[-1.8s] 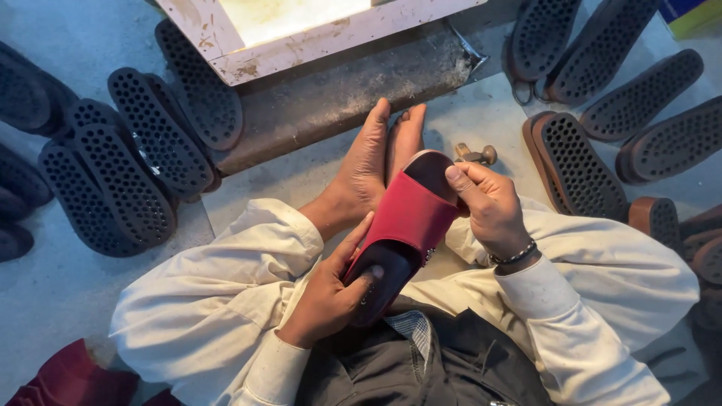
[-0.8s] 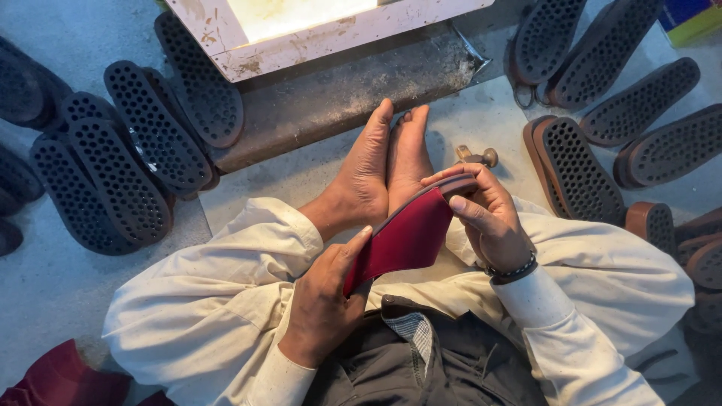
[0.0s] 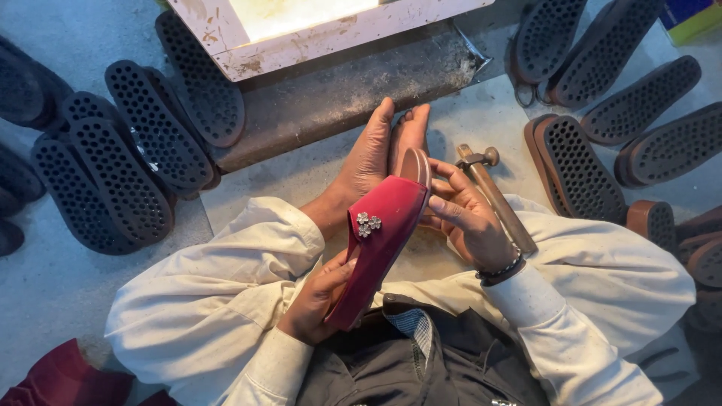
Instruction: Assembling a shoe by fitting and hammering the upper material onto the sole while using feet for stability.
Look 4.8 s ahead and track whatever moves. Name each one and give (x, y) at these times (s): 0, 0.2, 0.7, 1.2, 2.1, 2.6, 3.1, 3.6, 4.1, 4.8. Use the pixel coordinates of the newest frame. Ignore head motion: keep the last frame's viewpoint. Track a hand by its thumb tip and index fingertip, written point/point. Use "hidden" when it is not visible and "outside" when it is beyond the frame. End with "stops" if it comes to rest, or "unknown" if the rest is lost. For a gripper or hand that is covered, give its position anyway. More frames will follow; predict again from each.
red slide sandal with metal ornament: (381, 237) (381, 238) (389, 244) (381, 242) (384, 234) (388, 214) (398, 218) (399, 223) (397, 222) (378, 220)
left hand: (357, 264)/(374, 250) (358, 264)/(375, 248) (365, 272)/(380, 249) (361, 261)/(378, 248) (380, 285)/(375, 267) (378, 272)/(355, 223) (371, 281)/(359, 230) (373, 287)/(364, 237) (374, 282)/(365, 236) (356, 252)/(370, 253)
right hand: (433, 201)/(420, 162) (435, 193)/(425, 166) (439, 208)/(432, 176) (421, 192)/(414, 171) (429, 180)/(414, 167) (420, 200)/(427, 157) (418, 199)/(414, 164) (424, 201)/(414, 172) (425, 197)/(414, 171) (408, 204)/(418, 162)

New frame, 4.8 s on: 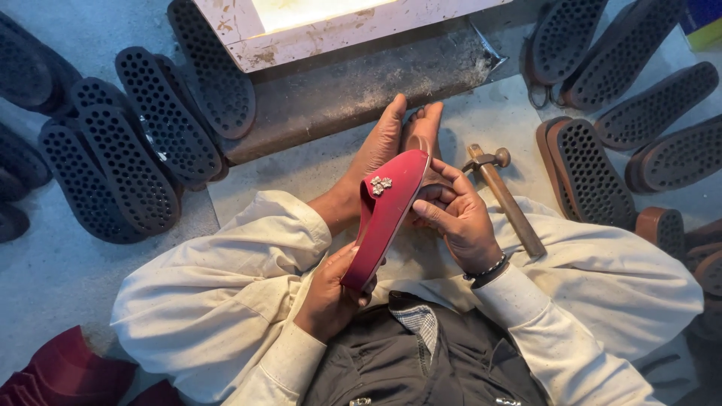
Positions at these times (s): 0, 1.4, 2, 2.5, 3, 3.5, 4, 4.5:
red slide sandal with metal ornament: (386, 218) (395, 207) (388, 197) (380, 199) (373, 193) (367, 180) (369, 173) (374, 173)
left hand: (362, 250)/(377, 251) (370, 246)/(384, 231) (363, 240)/(376, 222) (354, 234)/(373, 225) (356, 241)/(359, 212) (365, 248)/(339, 211) (367, 257)/(343, 216) (359, 255)/(341, 219)
right hand: (418, 204)/(428, 160) (423, 200)/(423, 143) (428, 161)/(405, 126) (412, 151)/(397, 123) (405, 149)/(390, 129) (378, 191)/(393, 136) (377, 183)/(385, 133) (379, 196)/(379, 160)

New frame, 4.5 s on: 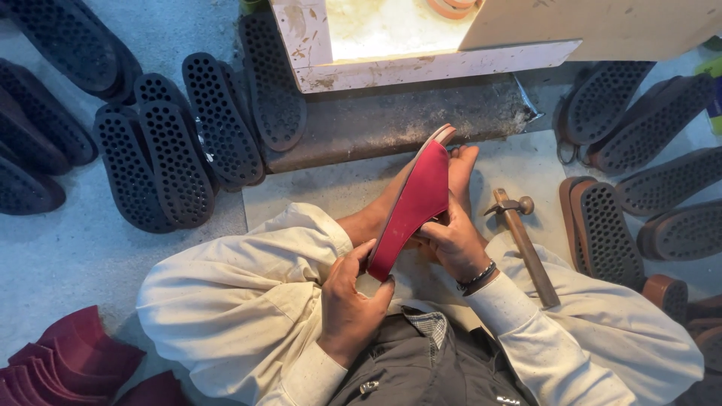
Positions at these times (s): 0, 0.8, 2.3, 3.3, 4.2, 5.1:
red slide sandal with metal ornament: (412, 203) (372, 192) (351, 199) (199, 30) hidden outside
left hand: (387, 279)/(377, 243) (365, 268)/(354, 244) (347, 268)/(353, 249) (198, 76)/(188, 59) unknown
right hand: (413, 225)/(416, 191) (398, 228)/(407, 183) (379, 237)/(380, 210) (329, 235)/(325, 218) (356, 132)/(353, 129) outside

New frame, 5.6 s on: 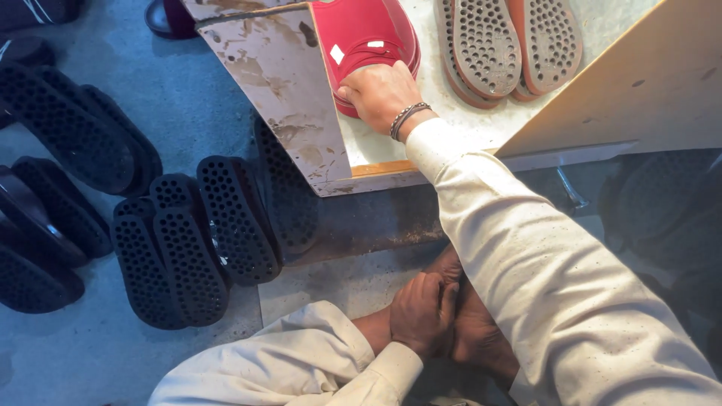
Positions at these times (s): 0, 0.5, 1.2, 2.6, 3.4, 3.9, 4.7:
red sandal upper strap: (367, 45) (370, 30) (337, 84) outside outside (633, 375) (415, 317)
left hand: (452, 285)/(436, 295) (451, 286)/(436, 293) (454, 281)/(439, 283) outside (619, 380)/(593, 382) (570, 345)/(549, 331) (453, 369)/(455, 382)
right hand: (342, 84)/(365, 102) (331, 71)/(348, 57) (377, 86)/(372, 105) (553, 287)/(537, 317) (644, 209)/(627, 204) (541, 193)/(533, 200) (455, 306)/(451, 288)

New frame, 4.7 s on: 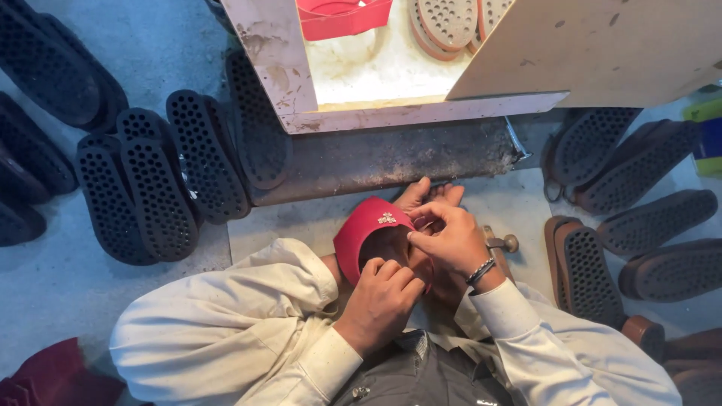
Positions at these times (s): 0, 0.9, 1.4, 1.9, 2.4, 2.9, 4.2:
red sandal upper strap: (375, 231) (344, 230) (327, 227) (343, 250) (328, 241) (386, 245) (442, 233)
brown perforated sole: (493, 16) (493, 16) outside outside (419, 50) (444, 236) (466, 296)
left hand: (407, 283)/(408, 294) (358, 249)/(344, 251) (339, 244)/(325, 246) (355, 270)/(343, 269) (339, 250)/(327, 252) (423, 258)/(391, 230) (434, 256)/(450, 219)
right hand: (412, 234)/(410, 220) (425, 26)/outside (501, 18)/(514, 50) (498, 29)/(510, 34) (437, 105)/(453, 112) (425, 311)/(438, 268) (467, 275)/(475, 220)

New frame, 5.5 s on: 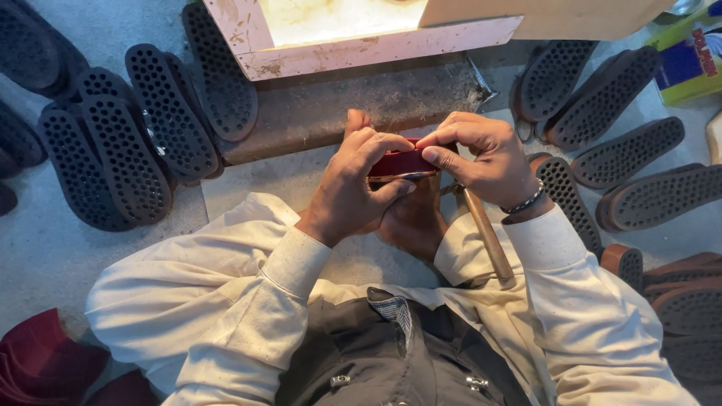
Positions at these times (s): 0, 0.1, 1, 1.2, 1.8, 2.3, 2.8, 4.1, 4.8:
red sandal upper strap: (400, 161) (400, 161) (406, 162) (408, 165) (417, 179) (408, 259) (406, 254) (385, 235) (383, 236)
brown perforated sole: (404, 177) (404, 177) (406, 178) (408, 184) (411, 205) (403, 249) (398, 249) (392, 247) (392, 244)
left hand: (412, 185)/(412, 145) (413, 185)/(413, 145) (412, 186)/(415, 148) (414, 186)/(413, 150) (424, 208)/(419, 173) (413, 310)/(407, 265) (398, 313)/(392, 268) (397, 282)/(390, 248) (396, 261)/(394, 254)
right hand: (422, 151)/(419, 147) (423, 151)/(420, 147) (416, 165)/(421, 151) (414, 167)/(420, 154) (447, 157)/(455, 147) (419, 248)/(427, 263) (406, 252)/(403, 249) (388, 207)/(392, 209) (384, 208)/(390, 211)

